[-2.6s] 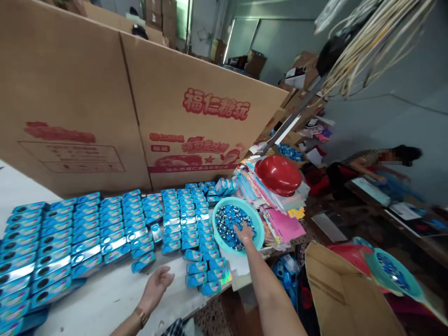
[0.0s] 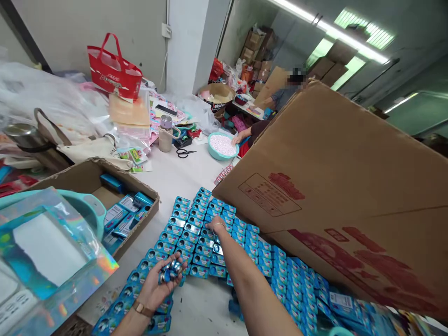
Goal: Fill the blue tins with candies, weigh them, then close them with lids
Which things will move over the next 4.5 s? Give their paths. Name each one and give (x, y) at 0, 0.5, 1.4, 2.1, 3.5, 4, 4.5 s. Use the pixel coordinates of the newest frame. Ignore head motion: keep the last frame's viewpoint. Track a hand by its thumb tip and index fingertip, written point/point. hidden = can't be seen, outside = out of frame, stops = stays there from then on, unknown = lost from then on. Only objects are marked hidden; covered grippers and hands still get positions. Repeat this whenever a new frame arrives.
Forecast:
handful of blue and silver candies: (171, 272) (182, 251) (189, 244) (185, 237) hidden hidden hidden
handful of blue and silver candies: (256, 267) (222, 223) hidden hidden (229, 256) hidden hidden
left hand: (174, 260)/(178, 253) (184, 243)/(188, 235) (191, 235)/(193, 230) (194, 222)/(194, 230) (210, 227)/(206, 224) (217, 226)/(214, 223) unknown

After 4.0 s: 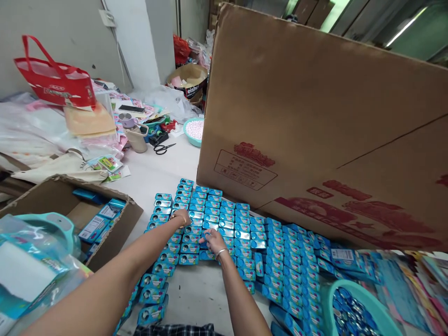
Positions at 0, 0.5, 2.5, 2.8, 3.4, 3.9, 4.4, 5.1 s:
handful of blue and silver candies: hidden hidden (154, 282) (144, 280) (146, 274) hidden hidden hidden
right hand: (204, 233)/(204, 233) (189, 232)/(193, 230) (188, 250)/(193, 252) (187, 244)/(191, 249) (186, 248)/(190, 243) (187, 250)/(191, 247) (187, 249)/(190, 244) (189, 254)/(191, 250)

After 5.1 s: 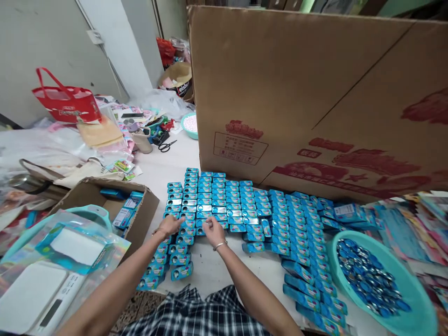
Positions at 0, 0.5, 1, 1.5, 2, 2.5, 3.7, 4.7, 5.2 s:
handful of blue and silver candies: hidden hidden (179, 250) (173, 247) (166, 244) (160, 240) hidden hidden hidden
handful of blue and silver candies: (209, 223) (209, 231) (210, 240) (206, 234) (203, 229) (199, 225) (197, 216) hidden hidden
right hand: (203, 224)/(204, 222) (190, 260)/(185, 250) (207, 230)/(207, 233) (202, 235)/(203, 234) (199, 234)/(202, 227) (198, 219)/(197, 222) (192, 215)/(192, 212) (185, 207)/(187, 210) (186, 212)/(188, 207)

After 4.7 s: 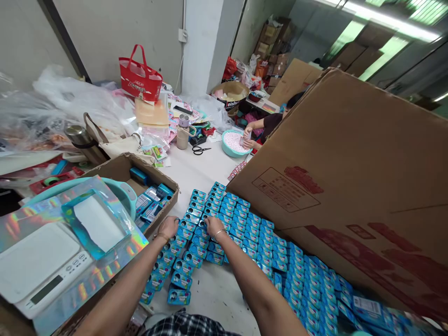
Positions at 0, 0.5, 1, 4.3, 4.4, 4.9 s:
handful of blue and silver candies: hidden hidden hidden (208, 266) (184, 269) (151, 280)
handful of blue and silver candies: hidden hidden hidden (238, 287) (232, 271) hidden
right hand: (205, 221)/(206, 224) (203, 225)/(205, 220) (210, 229)/(213, 231) (244, 270)/(240, 268) (233, 252)/(232, 256) (201, 224)/(205, 225)

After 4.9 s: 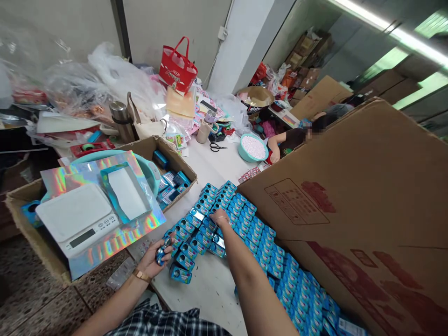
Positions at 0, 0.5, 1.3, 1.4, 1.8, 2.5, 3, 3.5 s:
handful of blue and silver candies: (163, 252) (172, 241) hidden hidden hidden hidden (163, 252) (152, 241)
left hand: (167, 242)/(172, 230) (173, 230)/(179, 228) (181, 220)/(175, 226) unknown
right hand: (209, 216)/(213, 217) (209, 217)/(214, 214) (220, 215)/(224, 219) (218, 222)/(224, 222) (220, 226)/(223, 227) (228, 224)/(231, 225) (232, 224)/(230, 227) (227, 214)/(227, 215)

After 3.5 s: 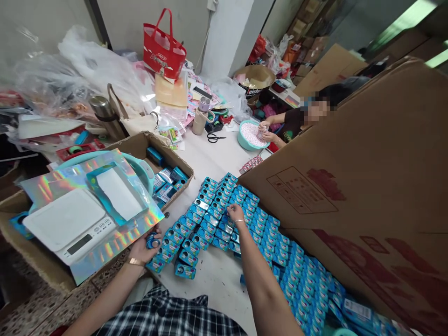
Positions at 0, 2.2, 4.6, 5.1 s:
handful of blue and silver candies: (153, 242) (164, 243) hidden hidden
left hand: (157, 229)/(159, 226) (174, 228)/(176, 228) (175, 224)/(172, 220) (173, 224)/(169, 221)
right hand: (229, 208)/(229, 209) (204, 234)/(209, 238) (184, 237)/(188, 233) (187, 239)/(191, 235)

